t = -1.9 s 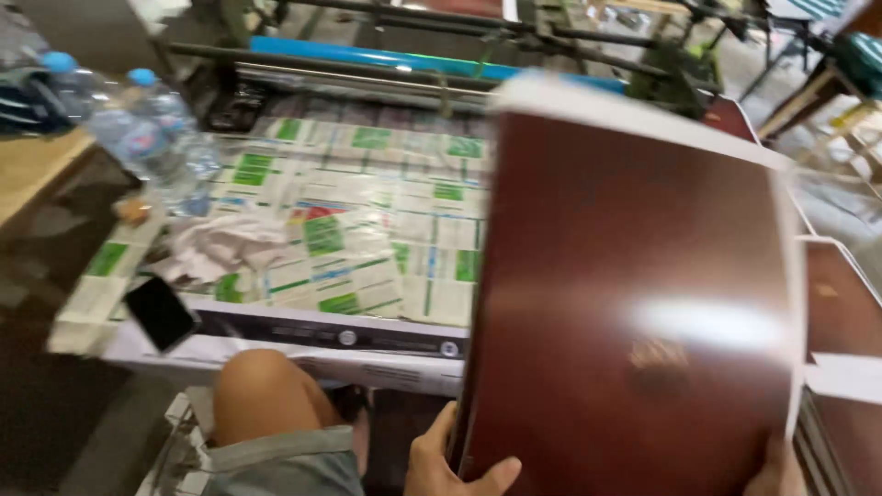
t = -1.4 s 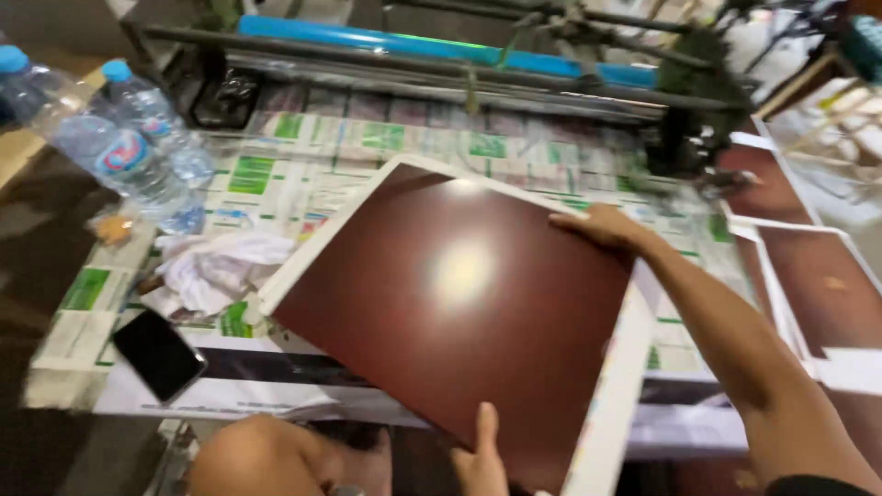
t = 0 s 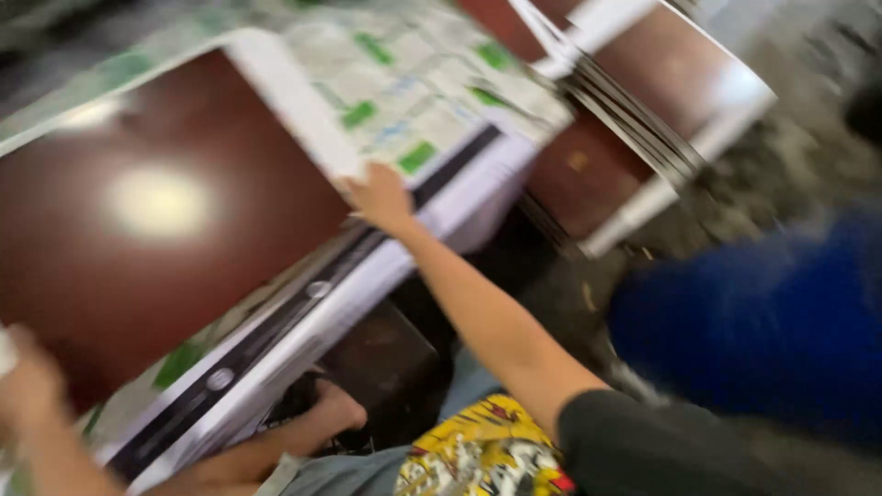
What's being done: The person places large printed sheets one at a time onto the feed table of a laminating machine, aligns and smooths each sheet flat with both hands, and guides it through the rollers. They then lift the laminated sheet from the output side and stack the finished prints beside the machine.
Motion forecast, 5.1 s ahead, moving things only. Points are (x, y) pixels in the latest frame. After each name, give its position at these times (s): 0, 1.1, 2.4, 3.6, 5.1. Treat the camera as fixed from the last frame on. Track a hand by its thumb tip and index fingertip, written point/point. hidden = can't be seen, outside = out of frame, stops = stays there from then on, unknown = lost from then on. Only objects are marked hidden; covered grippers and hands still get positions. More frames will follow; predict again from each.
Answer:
stack of maroon printed sheets: (158, 220) (146, 204) (82, 180) (91, 187) (137, 213)
left hand: (42, 323)/(27, 347) outside (36, 377)/(65, 343) (116, 351)/(135, 271) (149, 340)/(149, 288)
right hand: (342, 180)/(359, 173) (324, 124)/(346, 143) outside outside outside

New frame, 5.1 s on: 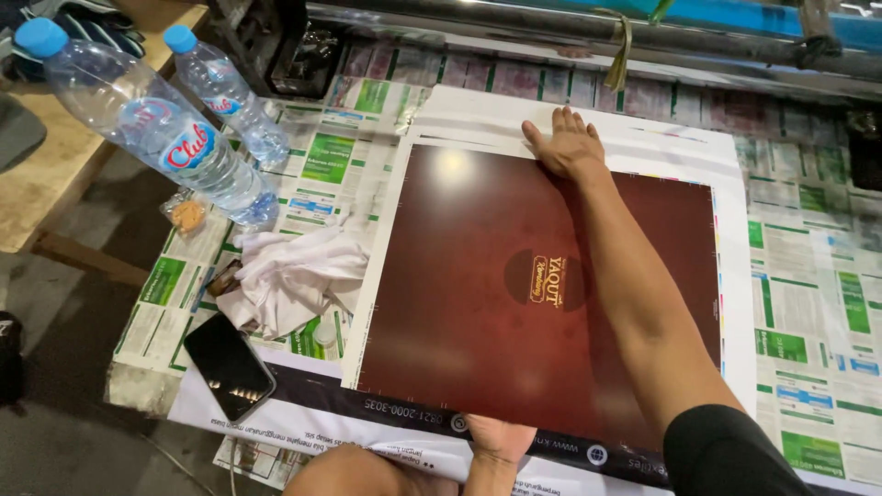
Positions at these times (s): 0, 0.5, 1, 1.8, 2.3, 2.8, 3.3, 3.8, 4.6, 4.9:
stack of maroon printed sheets: (549, 276) (540, 280) (545, 265) (532, 290) (524, 396) (520, 321) (522, 319) (528, 354) (518, 380) (529, 340)
maroon printed sheet: hidden hidden hidden outside (597, 327) (566, 171) (567, 150) stops
maroon printed sheet: hidden hidden hidden hidden hidden hidden hidden outside (571, 337) (575, 217)
left hand: (462, 371)/(502, 338) (474, 383)/(508, 357) (445, 361)/(471, 339) (478, 396)/(501, 388) (511, 473)/(536, 401) (494, 418)/(532, 374) (492, 420)/(533, 374) (494, 462)/(521, 424) (508, 463)/(537, 403) (501, 437)/(536, 393)
right hand: (526, 124)/(559, 105) (523, 130)/(563, 104) (530, 125)/(564, 91) (547, 480)/(530, 442) (564, 335)/(554, 296) (563, 229)/(547, 205) (548, 299)/(540, 265) (545, 459)/(537, 423) (573, 332)/(556, 294) (585, 266)/(564, 228)

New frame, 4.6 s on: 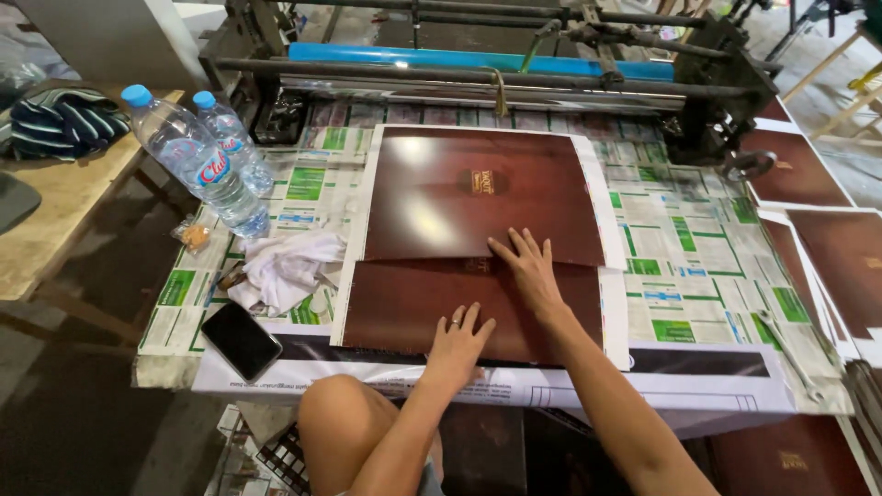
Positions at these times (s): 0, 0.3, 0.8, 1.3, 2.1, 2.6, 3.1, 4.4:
stack of maroon printed sheets: (475, 306) (479, 278) (477, 268) (476, 257) (474, 308) (478, 277) (480, 272) (476, 320)
maroon printed sheet: (482, 190) (481, 150) (477, 135) (466, 114) (466, 114) (466, 114) (466, 114) hidden
maroon printed sheet: hidden hidden hidden hidden (474, 210) (473, 155) (480, 141) (372, 22)
left hand: (478, 372)/(491, 318) (471, 357)/(490, 314) (465, 348)/(488, 307) (466, 347)/(482, 313) (481, 348)/(497, 322) (471, 352)/(492, 315) (474, 347)/(490, 310) (473, 350)/(487, 342)
right hand: (509, 267)/(491, 239) (510, 225)/(491, 199) (511, 200)/(490, 179) (495, 293)/(490, 265) (516, 298)/(492, 265) (510, 226)/(489, 206) (509, 204)/(492, 190) (529, 299)/(501, 271)

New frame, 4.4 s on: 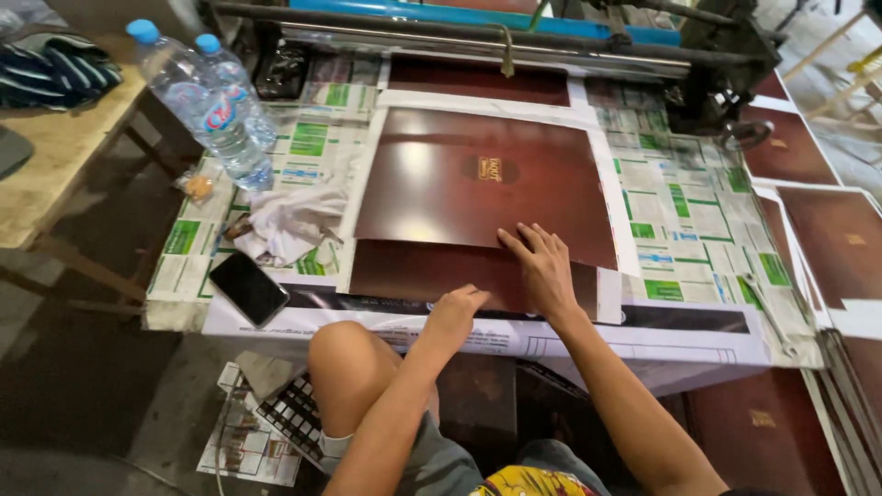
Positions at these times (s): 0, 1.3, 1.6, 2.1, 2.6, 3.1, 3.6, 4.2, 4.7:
stack of maroon printed sheets: (475, 278) (472, 233) (475, 233) (475, 212) (477, 222) (470, 220) (452, 284) (468, 276) (475, 258)
maroon printed sheet: (488, 176) (459, 101) (458, 92) (460, 81) (460, 81) (460, 81) hidden hidden hidden
maroon printed sheet: hidden hidden hidden hidden (478, 214) (474, 207) (473, 201) (477, 179) (475, 136)
left hand: (472, 307)/(486, 299) (469, 306)/(482, 273) (469, 309)/(482, 277) (474, 298)/(481, 273) (476, 301)/(485, 283) (501, 324)/(502, 317) (493, 320)/(500, 290) (484, 314)/(493, 290) (481, 314)/(491, 291)
right hand: (528, 257)/(503, 230) (508, 162)/(488, 146) (508, 184)/(491, 161) (510, 313)/(496, 276) (519, 322)/(497, 282) (515, 308)/(494, 272) (520, 278)/(498, 253) (526, 238)/(517, 220) (510, 208)/(488, 183)

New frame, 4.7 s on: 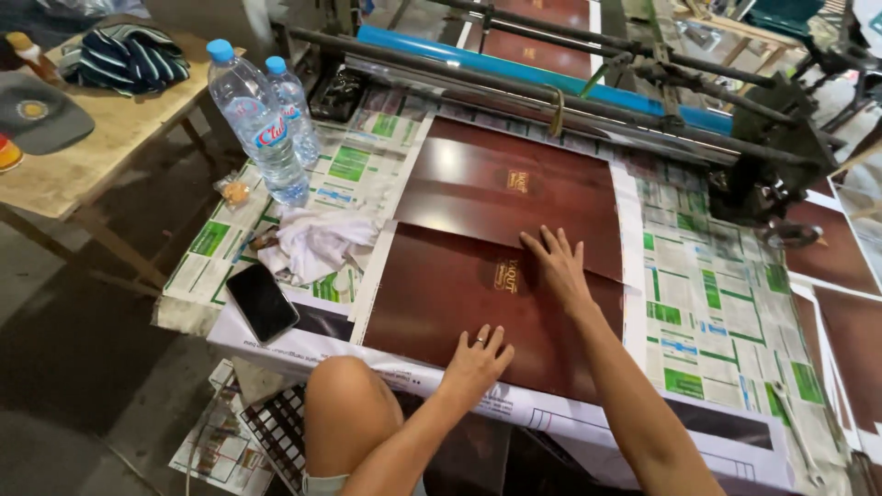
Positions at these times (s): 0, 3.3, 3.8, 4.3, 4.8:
stack of maroon printed sheets: (496, 306) (494, 339) (497, 299) (503, 280) (506, 273)
maroon printed sheet: hidden (552, 268) (535, 193) (530, 155) (527, 50)
left hand: (494, 366)/(507, 343) (253, 478)/(245, 477) (473, 355)/(470, 300) (476, 351)/(471, 294) (476, 367)/(471, 314)
right hand: (540, 262)/(522, 234) (548, 340)/(532, 311) (544, 259)/(535, 222) (546, 219)/(534, 199) (498, 340)/(500, 302)

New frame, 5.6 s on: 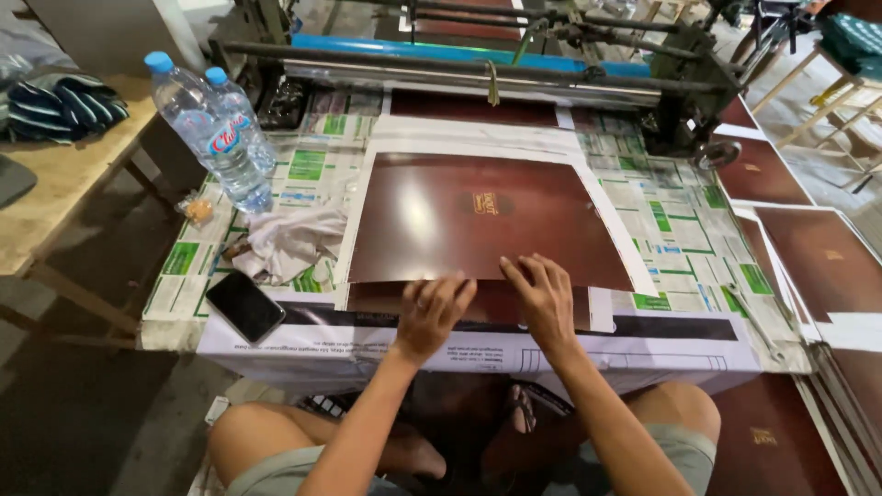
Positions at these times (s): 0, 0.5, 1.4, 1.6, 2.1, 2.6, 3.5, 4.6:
stack of maroon printed sheets: (475, 300) (473, 288) (473, 245) (473, 240) (476, 235) (475, 300) (471, 257) (475, 239)
maroon printed sheet: (485, 214) (475, 174) (477, 126) (474, 122) (484, 115) stops
maroon printed sheet: hidden hidden hidden hidden hidden (499, 230) (475, 142) (467, 103)
left hand: (454, 300)/(466, 280) (437, 322)/(439, 287) (441, 323)/(443, 288) (442, 323)/(443, 287) (439, 322)/(441, 288) (440, 309)/(443, 287) (417, 317)/(419, 287) (419, 321)/(417, 288)
right hand: (519, 287)/(501, 260) (483, 270)/(486, 239) (478, 209)/(493, 175) (477, 199)/(490, 167) (460, 329)/(465, 276) (491, 297)/(470, 273) (469, 237)/(482, 202) (446, 279)/(455, 232)

